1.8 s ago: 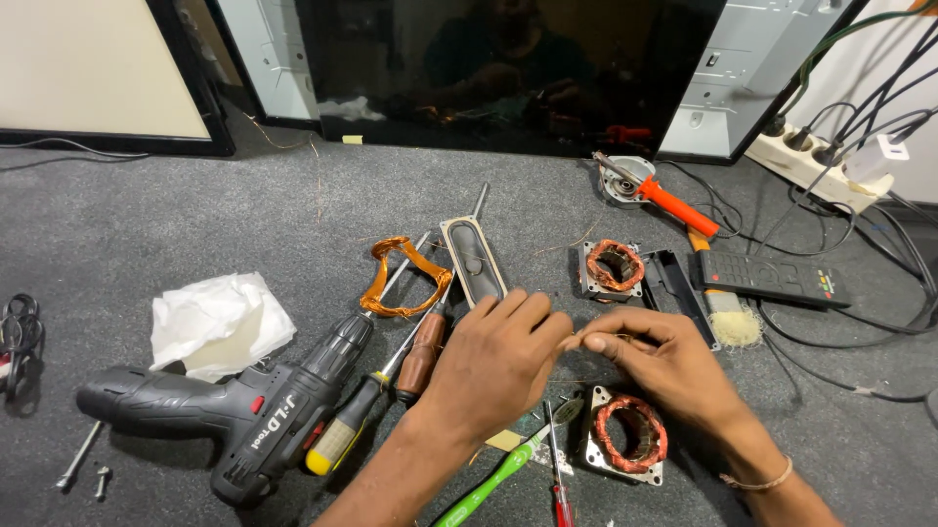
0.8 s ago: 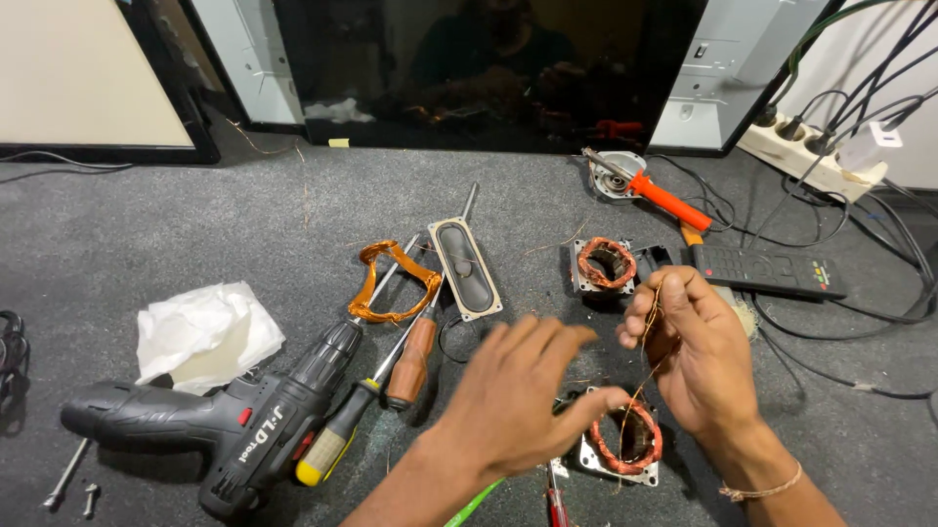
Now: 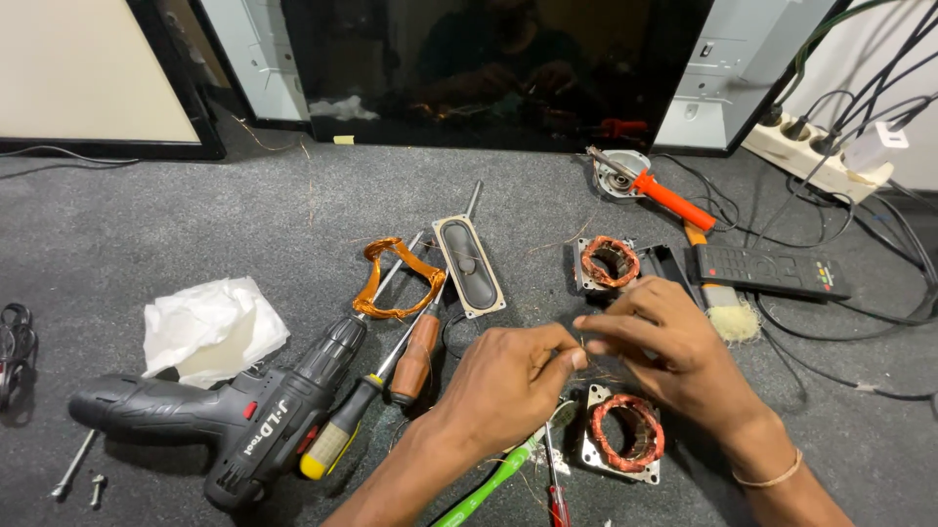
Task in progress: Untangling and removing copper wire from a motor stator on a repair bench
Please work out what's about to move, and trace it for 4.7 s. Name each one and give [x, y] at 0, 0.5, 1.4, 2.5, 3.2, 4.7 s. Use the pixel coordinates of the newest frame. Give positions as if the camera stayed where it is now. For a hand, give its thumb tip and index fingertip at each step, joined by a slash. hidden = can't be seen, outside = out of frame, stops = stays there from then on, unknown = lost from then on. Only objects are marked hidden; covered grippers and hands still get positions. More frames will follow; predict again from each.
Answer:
thin copper wire strand: [582, 351] [656, 358] [582, 342] [667, 357] [652, 364] [609, 348]
left hand: [577, 357]/[573, 372] [614, 400]/[612, 424] [565, 349]/[562, 364] [635, 429]/[625, 461] [621, 396]/[615, 351] [597, 356]/[580, 387]
right hand: [589, 350]/[577, 322] [714, 256]/[701, 266] [596, 327]/[615, 271] [702, 259]/[701, 255] [676, 286]/[658, 281] [667, 310]/[635, 304]

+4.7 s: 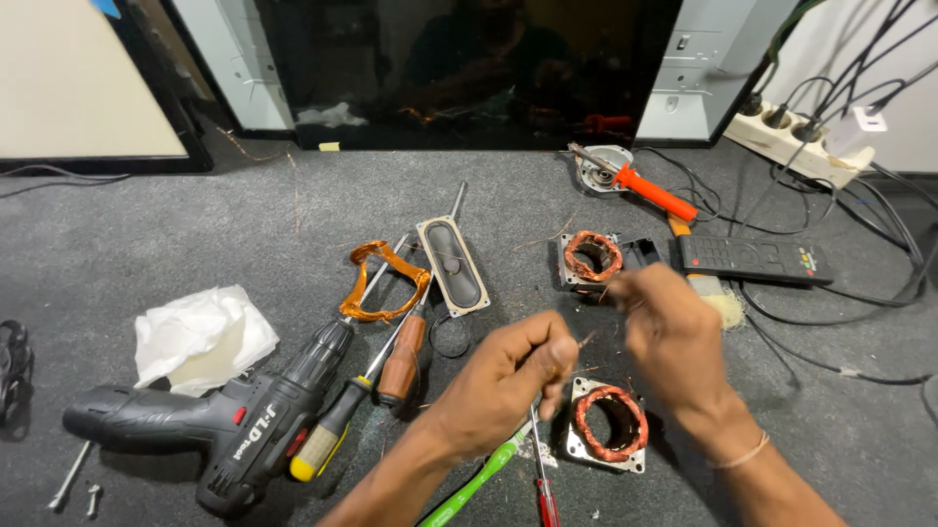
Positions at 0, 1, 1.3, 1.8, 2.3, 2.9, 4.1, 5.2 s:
thin copper wire strand: [589, 338] [590, 341] [594, 326] [562, 358] [644, 326] [630, 320] [568, 355] [630, 339]
left hand: [572, 346]/[559, 377] [576, 365]/[584, 310] [568, 336]/[585, 356] [552, 339]/[560, 349] [585, 373]/[594, 397] [536, 362]/[555, 384] outside/[270, 487] [662, 362]/[650, 321]
right hand: [647, 299]/[615, 295] [657, 271]/[642, 284] [663, 268]/[650, 265] [581, 331]/[570, 320] [721, 234]/[713, 239] [761, 232]/[773, 229] [667, 266]/[657, 270] [658, 336]/[644, 335]

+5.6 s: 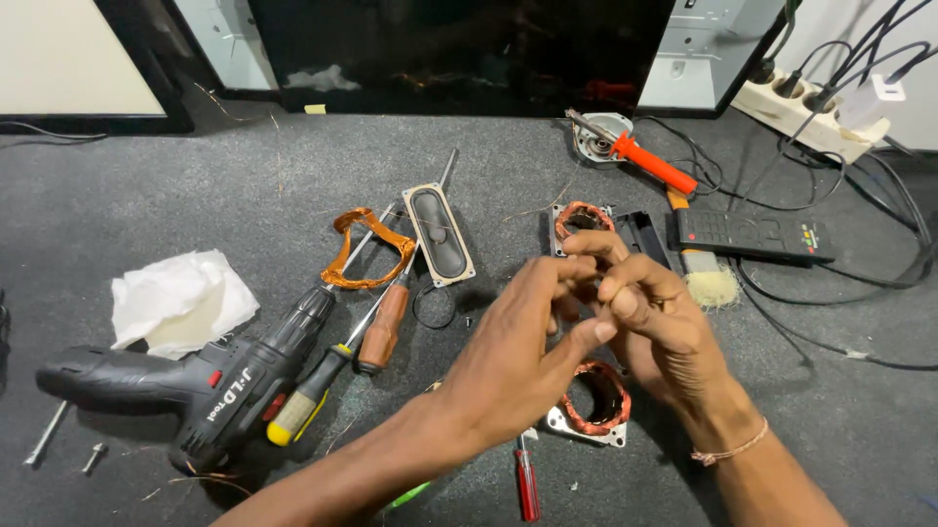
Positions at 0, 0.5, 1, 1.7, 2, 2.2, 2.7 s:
square motor stator with copper windings: [592, 401] [592, 401] [592, 396] [639, 383] [638, 361] [641, 329] [577, 268]
thin copper wire strand: [594, 293] [584, 275] [548, 385] [588, 379] [584, 353] [576, 342] [527, 280]
left hand: [608, 326]/[592, 279] [569, 295]/[578, 307] [553, 408]/[537, 404] [575, 389]/[576, 396] [578, 368]/[567, 364] [564, 336]/[561, 338] [538, 288]/[531, 284]
right hand: [614, 301]/[609, 300] [613, 279]/[612, 239] [564, 450]/[581, 349] [611, 429]/[631, 344] [612, 405]/[631, 322] [615, 375]/[628, 287] [563, 309]/[560, 236]

